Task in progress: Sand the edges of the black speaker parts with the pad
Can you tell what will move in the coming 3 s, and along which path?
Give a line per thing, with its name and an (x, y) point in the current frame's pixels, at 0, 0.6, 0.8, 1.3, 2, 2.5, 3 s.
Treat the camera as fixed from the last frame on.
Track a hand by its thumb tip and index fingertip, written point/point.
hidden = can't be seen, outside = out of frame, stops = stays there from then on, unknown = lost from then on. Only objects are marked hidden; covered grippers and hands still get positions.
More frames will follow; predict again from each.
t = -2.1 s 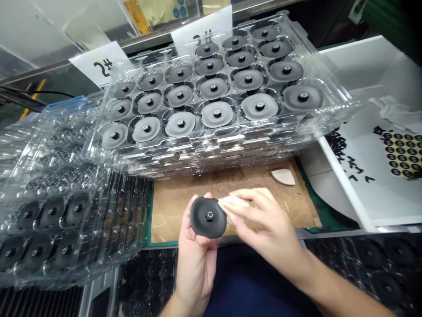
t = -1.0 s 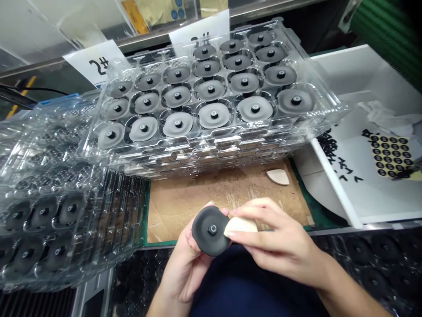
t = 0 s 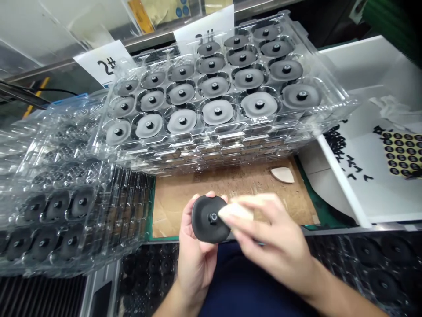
black oval speaker part: (211, 219) (210, 215) (208, 206) (206, 203) (215, 219) (231, 229) (242, 270)
white wedge-shaped sanding pad: (236, 214) (236, 205) (232, 204) (248, 216) (215, 236) (246, 236) hidden
left hand: (221, 239)/(197, 201) (216, 235)/(194, 201) (205, 217)/(195, 194) (199, 210)/(198, 191) (220, 226)/(213, 201) (231, 238)/(225, 204) (236, 224)/(250, 230)
right hand: (242, 234)/(223, 226) (237, 234)/(220, 224) (235, 215)/(227, 204) (245, 200)/(239, 209) (224, 228)/(210, 226) (249, 235)/(235, 235) (227, 244)/(216, 249)

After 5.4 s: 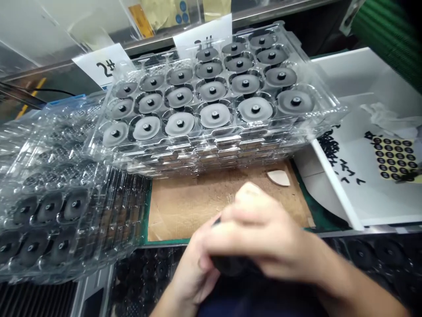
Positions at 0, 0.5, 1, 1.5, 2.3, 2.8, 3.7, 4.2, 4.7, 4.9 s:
black oval speaker part: hidden (227, 235) (219, 239) (213, 242) (192, 218) (206, 222) (237, 236) (233, 255) (218, 236) (208, 224)
white wedge-shaped sanding pad: hidden (258, 208) (199, 223) (185, 220) (191, 229) (208, 226) (245, 221) (241, 235) (207, 213) (249, 252)
right hand: (227, 233)/(209, 240) (254, 213)/(244, 204) (218, 235)/(197, 232) (211, 215)/(193, 211) (189, 223)/(176, 221) (220, 213)/(205, 217) (266, 224)/(249, 216) (247, 229)/(224, 240) (227, 234)/(207, 228) (246, 237)/(235, 234)

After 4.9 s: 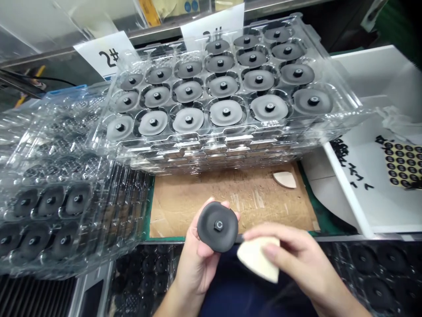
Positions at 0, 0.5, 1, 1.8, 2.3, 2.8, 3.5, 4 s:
black oval speaker part: (218, 226) (210, 228) (222, 239) (229, 251) (233, 259) (225, 261) (210, 231) (211, 244)
white wedge-shaped sanding pad: (260, 257) (219, 248) (233, 229) (215, 248) (231, 237) (214, 239) (192, 241) (232, 256)
left hand: (212, 246)/(212, 204) (217, 237)/(211, 204) (203, 245)/(223, 211) unknown
right hand: (256, 241)/(244, 237) (218, 243)/(200, 238) (243, 232)/(227, 234) (251, 252)/(225, 246) (234, 240)/(213, 247) (223, 247)/(199, 255) (214, 238)/(199, 227) (229, 253)/(215, 253)

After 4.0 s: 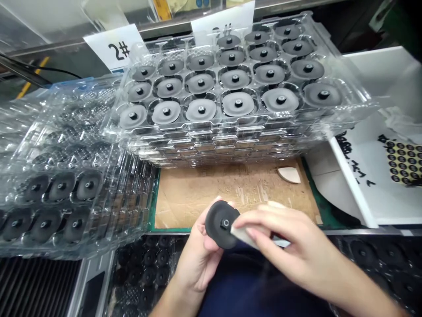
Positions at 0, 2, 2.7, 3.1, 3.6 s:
black oval speaker part: (223, 225) (216, 218) (217, 213) (233, 219) hidden
white wedge-shaped sanding pad: (245, 235) (233, 186) (226, 231) (255, 219) (207, 210)
left hand: (216, 240)/(219, 200) (207, 238)/(218, 194) (220, 219)/(216, 191) (224, 232)/(231, 197) unknown
right hand: (241, 233)/(228, 233) (243, 191)/(225, 191) (220, 223)/(204, 222) (255, 220)/(238, 216) (233, 205)/(212, 211)

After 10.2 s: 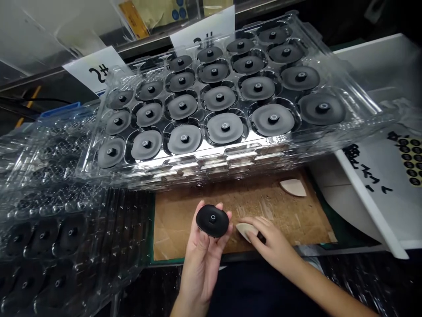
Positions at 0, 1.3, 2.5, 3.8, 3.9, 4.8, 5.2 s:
black oval speaker part: (212, 220) hidden (219, 241) (211, 258) (211, 256) (227, 264) (233, 266)
white wedge-shaped sanding pad: (247, 231) (243, 261) (265, 218) (226, 288) (226, 300) outside outside
right hand: (247, 228)/(238, 222) (258, 269)/(232, 257) (264, 212)/(254, 209) (232, 268)/(218, 267) (231, 270)/(217, 271) (254, 267)/(235, 257) (240, 292)/(222, 296)

